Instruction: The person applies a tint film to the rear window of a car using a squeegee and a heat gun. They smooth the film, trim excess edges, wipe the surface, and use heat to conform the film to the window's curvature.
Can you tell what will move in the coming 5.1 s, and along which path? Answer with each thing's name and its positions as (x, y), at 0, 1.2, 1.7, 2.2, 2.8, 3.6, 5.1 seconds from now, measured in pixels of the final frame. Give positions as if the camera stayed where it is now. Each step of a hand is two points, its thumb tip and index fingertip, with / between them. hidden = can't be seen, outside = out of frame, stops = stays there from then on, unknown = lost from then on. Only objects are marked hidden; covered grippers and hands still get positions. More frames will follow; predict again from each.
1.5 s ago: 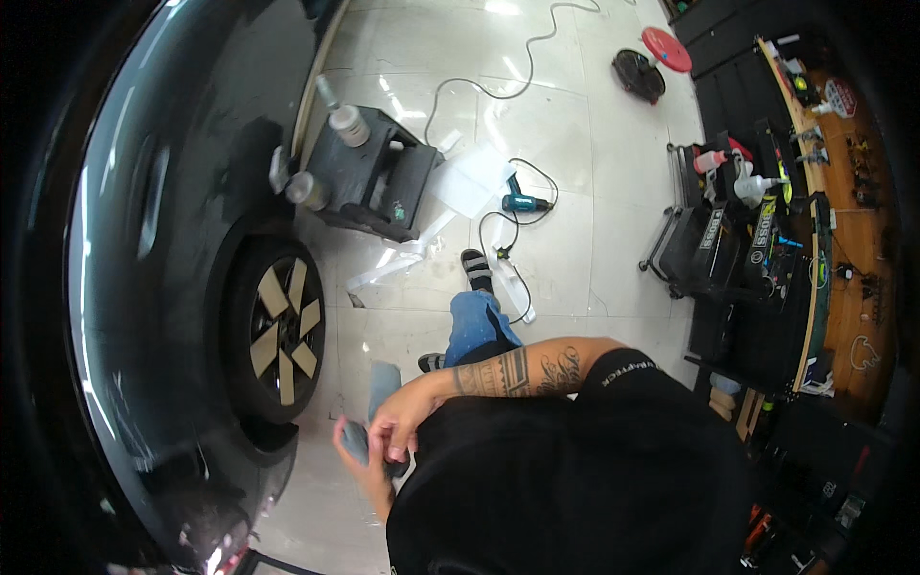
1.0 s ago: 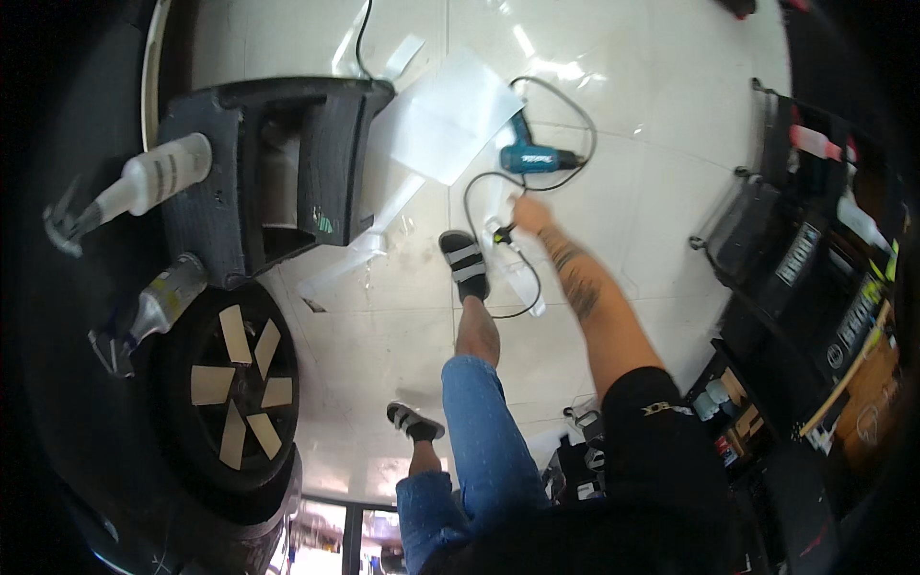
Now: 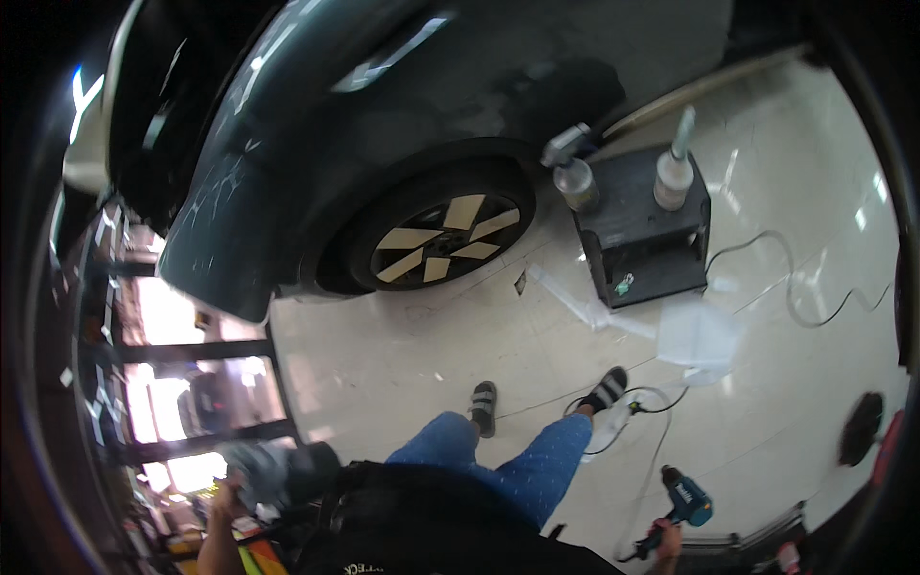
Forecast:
teal heat gun: (686, 503) (524, 393) (488, 383) (304, 362) (197, 285) (177, 255) (177, 241)
grey cloth: (259, 474) (346, 493) (328, 436) (321, 376) (215, 356) stops
left hand: (236, 474)/(246, 470) (338, 486)/(351, 482) (328, 446)/(340, 438) (322, 394)/(328, 392) (196, 326)/(222, 302) (191, 289)/(203, 261) (186, 277)/(202, 257)
right hand: (659, 522)/(660, 521) (531, 430)/(542, 441) (486, 425)/(497, 411) (299, 391)/(321, 378) (205, 341)/(194, 302) (282, 414)/(293, 401) (287, 327)/(306, 324)

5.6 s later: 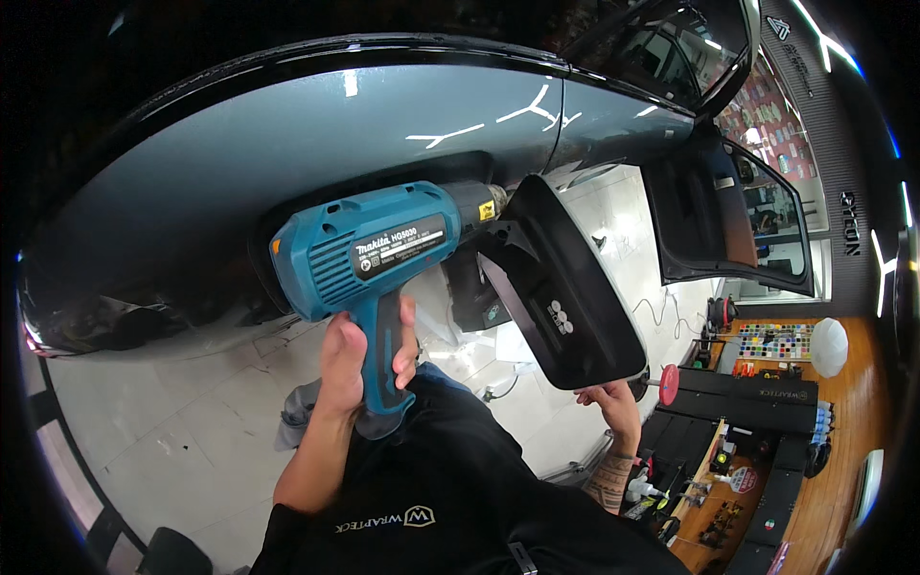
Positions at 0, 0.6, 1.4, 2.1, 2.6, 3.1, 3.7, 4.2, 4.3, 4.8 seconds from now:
teal heat gun: (381, 247) (408, 245) (187, 543) (202, 565) outside (195, 557) (204, 546) outside outside outside
car charging port flap: (572, 285) (575, 284) (573, 283) (572, 285) (571, 285) (575, 290) (572, 286) (528, 293) (521, 291) (495, 308)
left hand: (340, 328)/(403, 297) (375, 327)/(422, 281) outside/(241, 550) outside/(257, 571) outside outside/(251, 574) outside/(261, 568) outside outside outside
right hand: (588, 389)/(580, 394) (604, 313)/(593, 310) (552, 185)/(523, 178) (536, 187)/(510, 196) (525, 161)/(497, 186) (529, 166)/(496, 187) (538, 183)/(526, 172) (522, 183)/(515, 170) (523, 180)/(516, 167) (514, 191)/(513, 173)

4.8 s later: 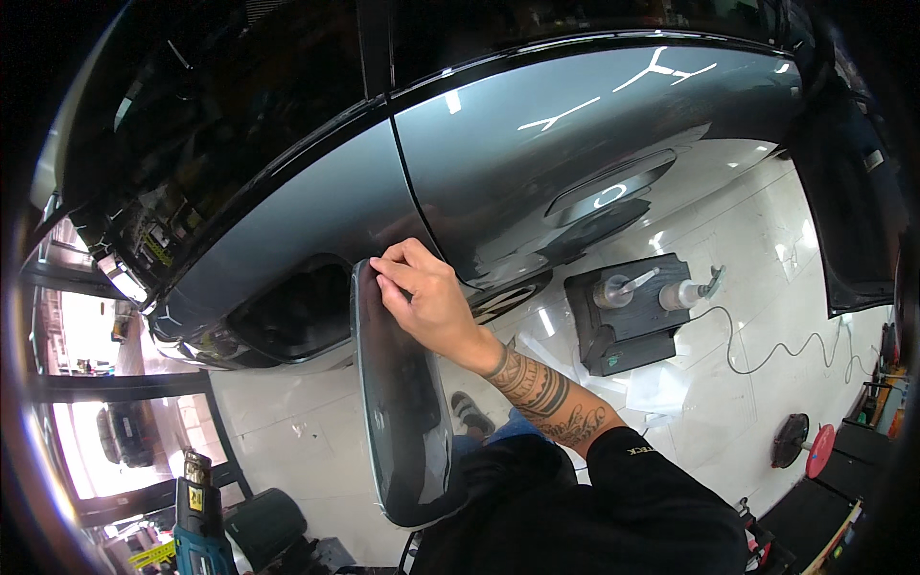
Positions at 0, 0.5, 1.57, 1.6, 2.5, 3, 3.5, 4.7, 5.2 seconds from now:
teal heat gun: (201, 539) (213, 528) (222, 514) (223, 514) (239, 513) (248, 448) (249, 462) (263, 452) (263, 449)
car charging port flap: (402, 395) (408, 389) (426, 367) (435, 368) (429, 375) (422, 380) (421, 390) stops
left hand: outside outside/(257, 568) outside/(258, 543) outside/(259, 544) (277, 570)/(272, 538) (275, 508)/(282, 480) (283, 513)/(281, 488) (294, 510)/(298, 481) (294, 508)/(299, 476)
right hand: (386, 277)/(375, 258) (373, 253)/(403, 281) (380, 254)/(382, 250) (383, 252)/(384, 247) (378, 249)/(365, 262) (377, 246)/(372, 262) (371, 249)/(372, 265) (358, 255)/(360, 260) (366, 250)/(351, 255)

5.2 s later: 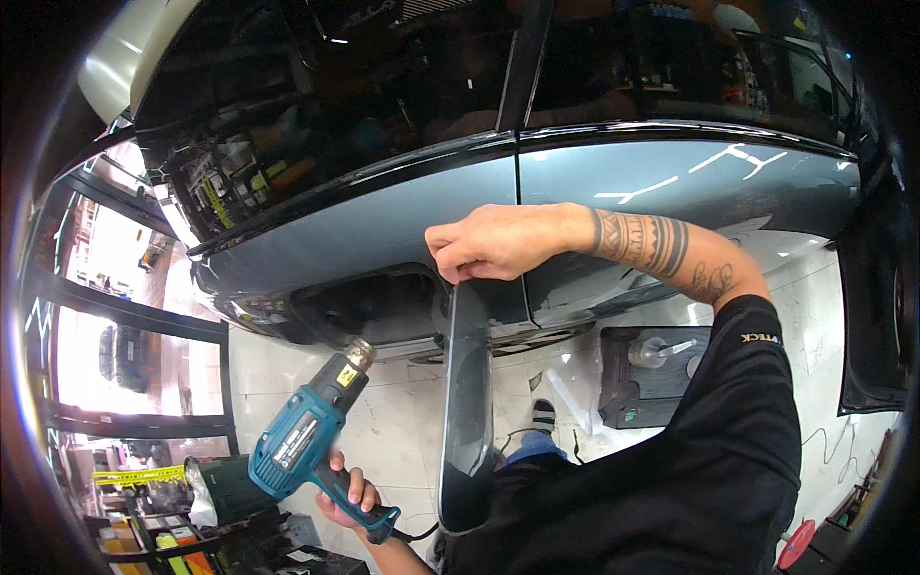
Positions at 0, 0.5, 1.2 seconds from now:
teal heat gun: (302, 431) (308, 395) (319, 366)
left hand: (319, 493)/(331, 464) (310, 468)/(329, 439) (315, 424)/(335, 394)
right hand: (466, 276)/(452, 278) (458, 288)/(457, 295) (539, 248)/(533, 246)

